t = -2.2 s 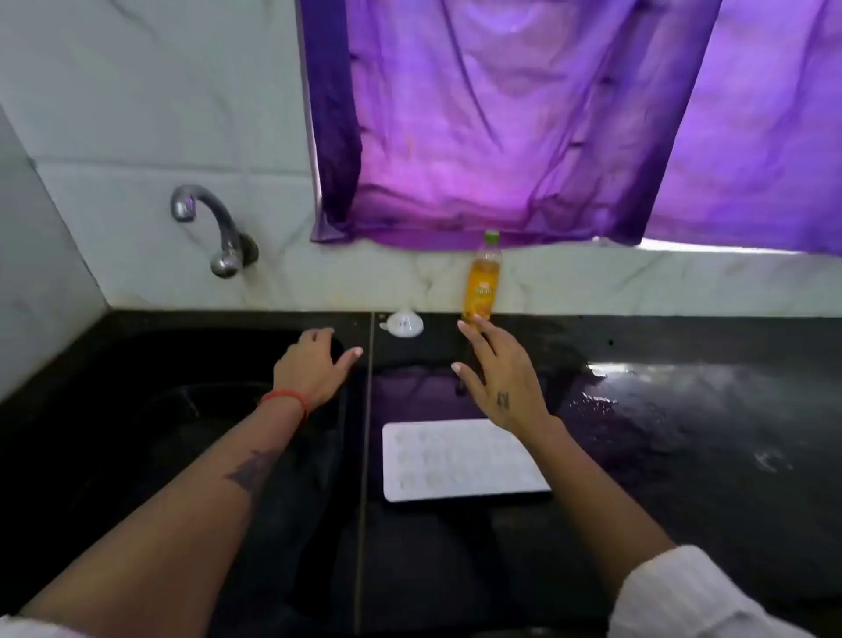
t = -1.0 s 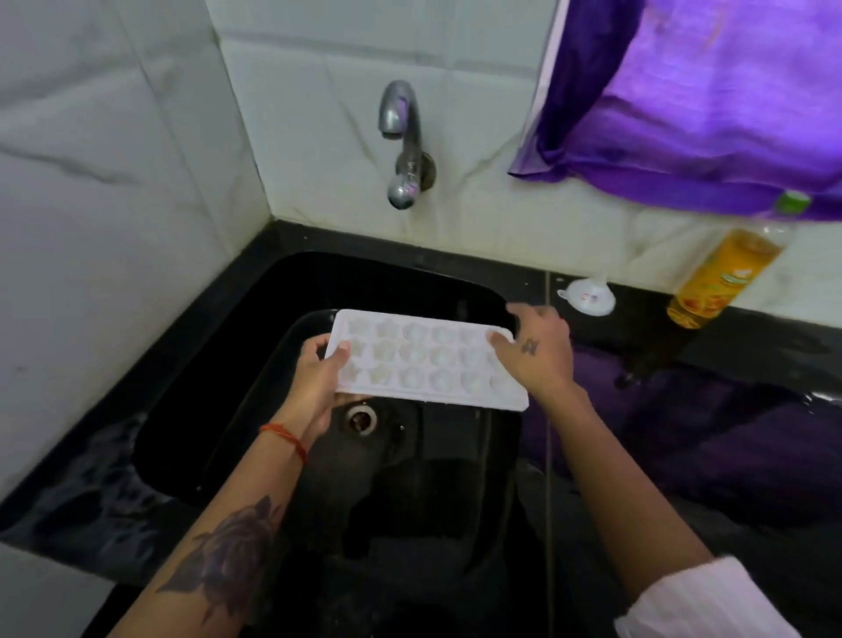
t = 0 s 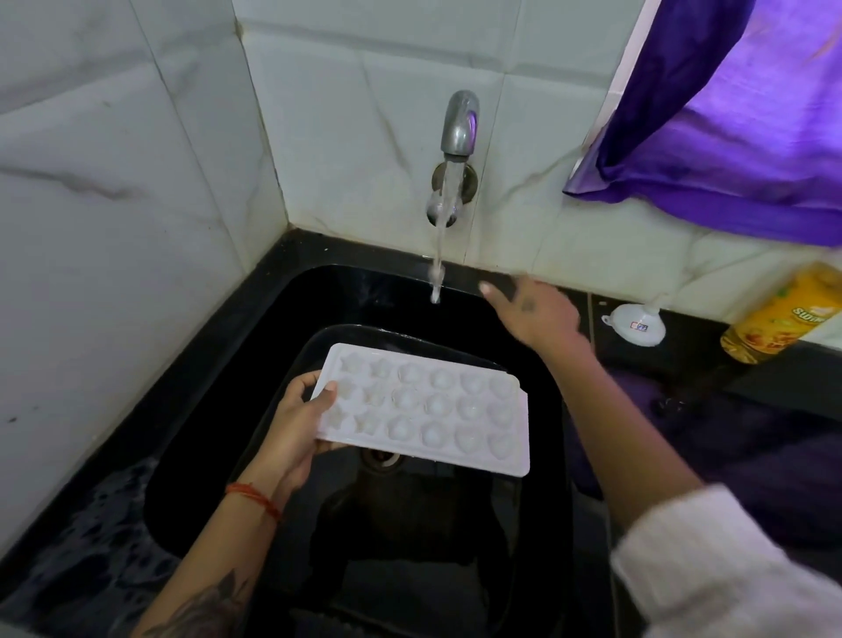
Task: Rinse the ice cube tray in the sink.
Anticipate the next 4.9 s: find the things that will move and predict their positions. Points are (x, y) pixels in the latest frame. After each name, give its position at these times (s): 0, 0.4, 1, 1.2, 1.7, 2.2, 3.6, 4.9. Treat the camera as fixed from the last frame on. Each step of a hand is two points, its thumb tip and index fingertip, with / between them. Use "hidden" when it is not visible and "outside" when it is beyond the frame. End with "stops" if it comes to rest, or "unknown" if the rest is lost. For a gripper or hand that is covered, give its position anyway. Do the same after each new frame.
white ice cube tray: (422, 409) (429, 386) (473, 355) (510, 347) (436, 345) (360, 331) (379, 315) (401, 336)
left hand: (332, 381)/(332, 373) (338, 352)/(348, 332) (392, 340)/(403, 315) (422, 345)/(433, 322) (357, 331)/(359, 309) (278, 357)/(281, 335) (283, 297)/(308, 307) (307, 323)/(322, 326)
right hand: (485, 283)/(511, 286) (539, 347)/(508, 393) (561, 384)/(580, 349) (592, 369)/(614, 328) (509, 376)/(510, 343) (433, 322)/(436, 291) (448, 325)/(475, 282) (487, 343)/(489, 307)

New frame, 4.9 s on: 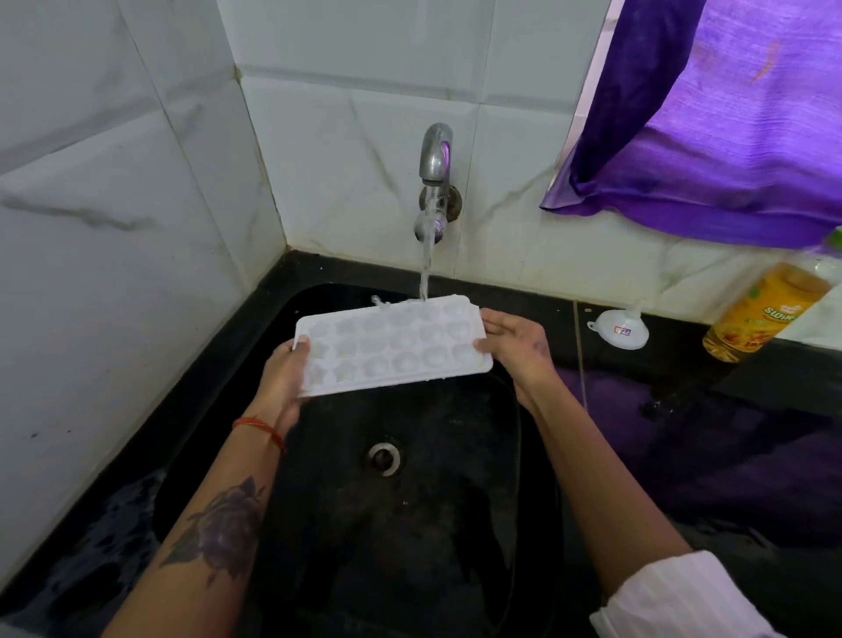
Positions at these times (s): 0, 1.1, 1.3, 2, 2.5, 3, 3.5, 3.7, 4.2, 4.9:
white ice cube tray: (392, 346) (473, 330) (424, 328) (382, 342) (389, 348) (425, 374) (439, 372) (436, 370) (439, 339) (408, 399)
left hand: (305, 338)/(320, 341) (403, 299)/(412, 286) (347, 304)/(354, 291) (296, 338)/(306, 331) (301, 343)/(311, 333) (341, 390)/(348, 386) (378, 443)/(387, 412) (364, 433)/(371, 401) (352, 381)/(342, 335) (351, 413)/(323, 357)
right hand: (474, 351)/(476, 317) (548, 359)/(555, 335) (500, 353)/(509, 330) (405, 208)/(431, 233) (424, 226)/(433, 248) (485, 361)/(488, 352) (492, 342)/(484, 315) (508, 357)/(495, 328) (540, 342)/(534, 315) (515, 424)/(512, 431)

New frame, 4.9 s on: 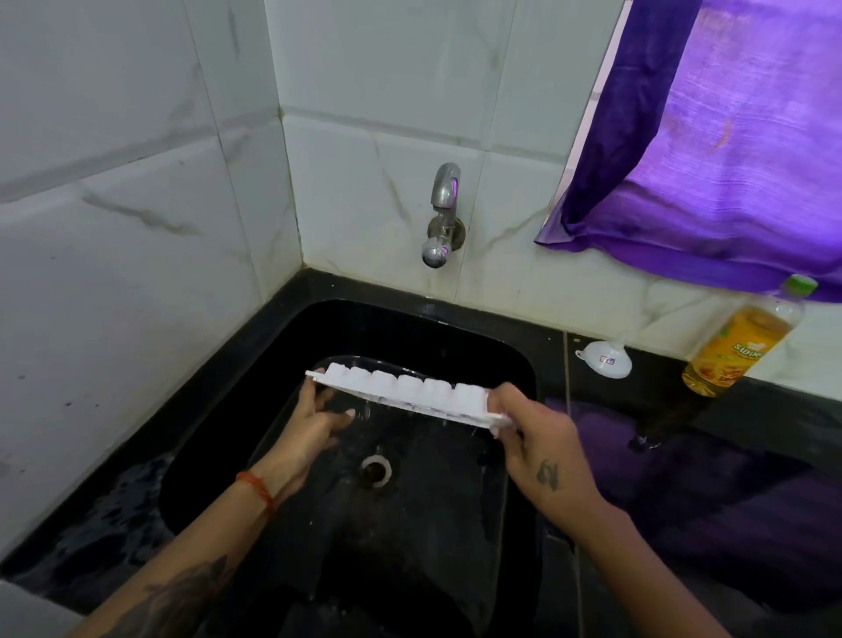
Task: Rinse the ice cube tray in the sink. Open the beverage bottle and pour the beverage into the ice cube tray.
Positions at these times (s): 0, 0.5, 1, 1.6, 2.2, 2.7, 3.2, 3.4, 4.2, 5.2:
white ice cube tray: (407, 395) (421, 382) (414, 420) (651, 528) (747, 615) stops
orange beverage bottle: (743, 342) (743, 342) (743, 342) (743, 342) (743, 342) (743, 342) (746, 342) (774, 376) outside outside
green bottle cap: (800, 285) (800, 285) (800, 285) (800, 285) (800, 285) (800, 285) (801, 288) outside outside outside
left hand: (352, 410)/(331, 358) (355, 409)/(330, 345) (359, 424)/(345, 383) (544, 488)/(524, 451) (643, 565)/(608, 534) (745, 495)/(711, 428) (734, 511)/(689, 440) (740, 511)/(693, 442) outside outside
right hand: (500, 419)/(497, 422) (530, 418)/(517, 416) (501, 449)/(502, 437) (746, 552)/(748, 525) outside/(832, 617) (790, 422)/(807, 395) (729, 330)/(773, 325) (761, 365)/(809, 358) outside outside

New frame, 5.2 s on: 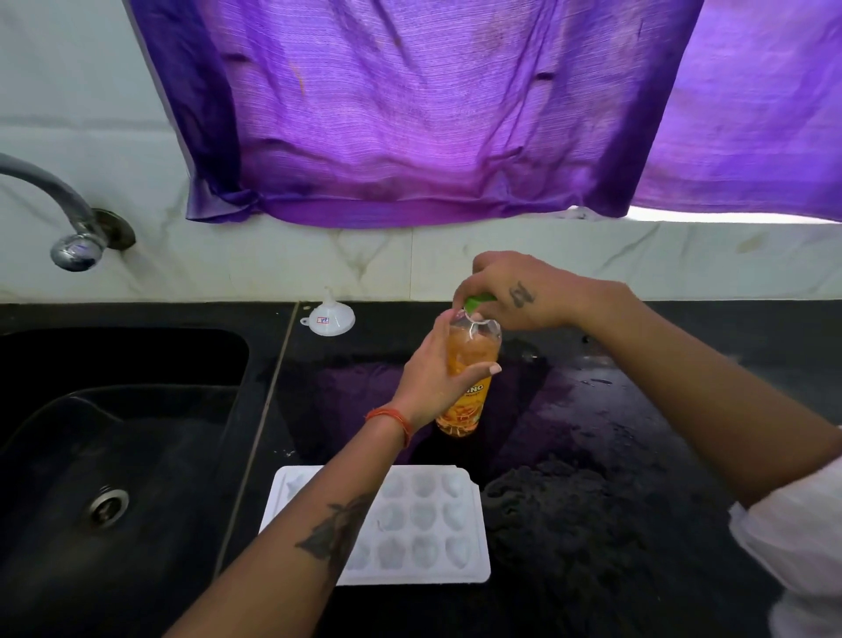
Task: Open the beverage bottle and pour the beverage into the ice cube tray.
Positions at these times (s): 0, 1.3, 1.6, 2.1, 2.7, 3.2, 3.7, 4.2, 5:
green bottle cap: (478, 303) (478, 301) (476, 301) (483, 305) (481, 298) (524, 269) (514, 475) stops
small white funnel: (330, 317) (330, 317) (330, 317) (330, 317) (330, 317) (330, 317) (330, 317) (337, 317) (360, 332)
left hand: (500, 363)/(466, 311) (499, 365)/(466, 312) (496, 367)/(464, 313) (490, 368)/(467, 314) (486, 373)/(464, 310) (475, 380)/(453, 322) (411, 449)/(401, 431) (350, 341)/(341, 304) (336, 322)/(338, 319)
right hand: (464, 310)/(450, 299) (464, 313)/(452, 292) (468, 306)/(456, 295) (476, 319)/(459, 310) (470, 322)/(443, 274) (511, 292)/(500, 257) (497, 480)/(500, 446) (418, 355)/(503, 297) (434, 371)/(495, 313)

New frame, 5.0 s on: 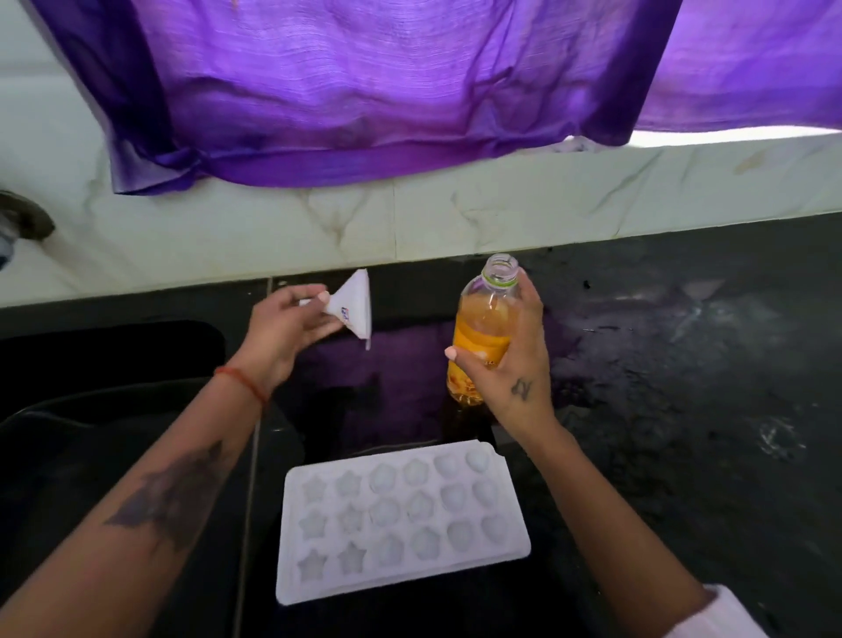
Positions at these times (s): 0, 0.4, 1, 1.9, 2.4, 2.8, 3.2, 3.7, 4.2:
orange beverage bottle: (483, 335) (488, 333) (488, 333) (486, 331) (429, 372) (423, 392) (422, 393) (416, 399) (447, 401)
small white funnel: (350, 304) (397, 453) (332, 460) (301, 469) (300, 472) (297, 473) (296, 473) (292, 472) (324, 457)
left hand: (326, 300)/(327, 296) (368, 451)/(388, 445) (287, 461)/(294, 471) (256, 477)/(259, 473) (254, 484)/(257, 475) (251, 483)/(252, 475) (249, 482)/(251, 476) (247, 483)/(249, 476) (275, 463)/(278, 457)
right hand: (450, 347)/(514, 275) (406, 417)/(404, 375) (371, 424)/(353, 408) (448, 334)/(505, 291) (425, 407)/(413, 337) (404, 416)/(381, 359) (402, 412)/(365, 363) (397, 421)/(365, 365) (430, 421)/(404, 360)

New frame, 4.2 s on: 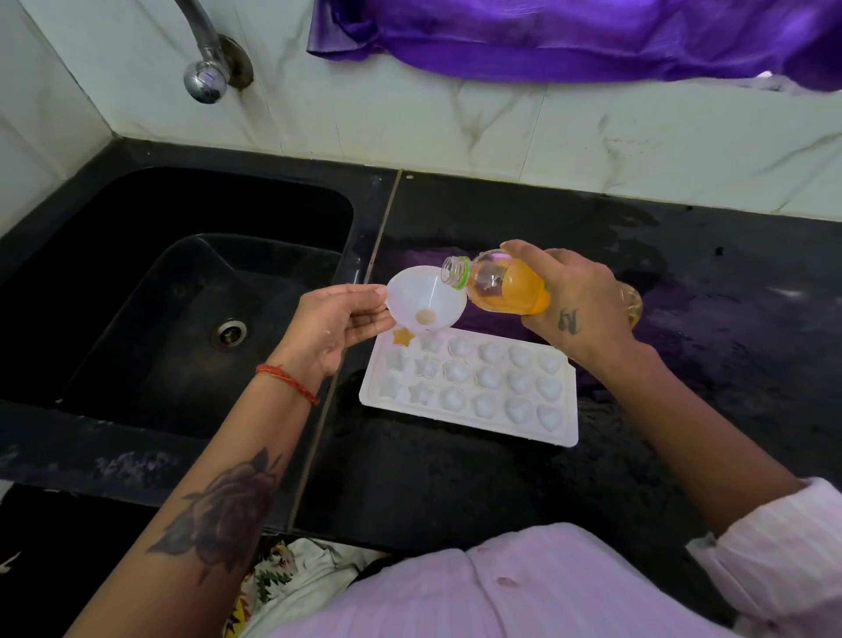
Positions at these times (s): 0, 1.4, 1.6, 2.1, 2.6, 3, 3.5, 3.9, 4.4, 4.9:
orange beverage bottle: (542, 289) (573, 301) (587, 310) (594, 309) (593, 313) (630, 325) (637, 325) (632, 324) (675, 339) (672, 337)
small white funnel: (425, 299) (452, 302) (461, 309) (462, 312) (471, 308) (499, 316) (502, 320) (501, 316) (532, 321) (532, 322)
left hand: (384, 295)/(387, 293) (410, 300)/(415, 295) (420, 305)/(424, 301) (423, 306)/(427, 303) (429, 303)/(433, 300) (458, 309)/(461, 306) (463, 311)/(465, 308) (461, 308)/(466, 304) (491, 314)/(494, 311) (493, 314)/(496, 311)
right hand: (519, 306)/(513, 243) (550, 316)/(541, 253) (568, 322)/(548, 261) (568, 319)/(551, 260) (572, 328)/(560, 264) (609, 339)/(591, 273) (614, 337)/(596, 275) (614, 337)/(599, 273) (646, 348)/(633, 282) (644, 345)/(632, 278)

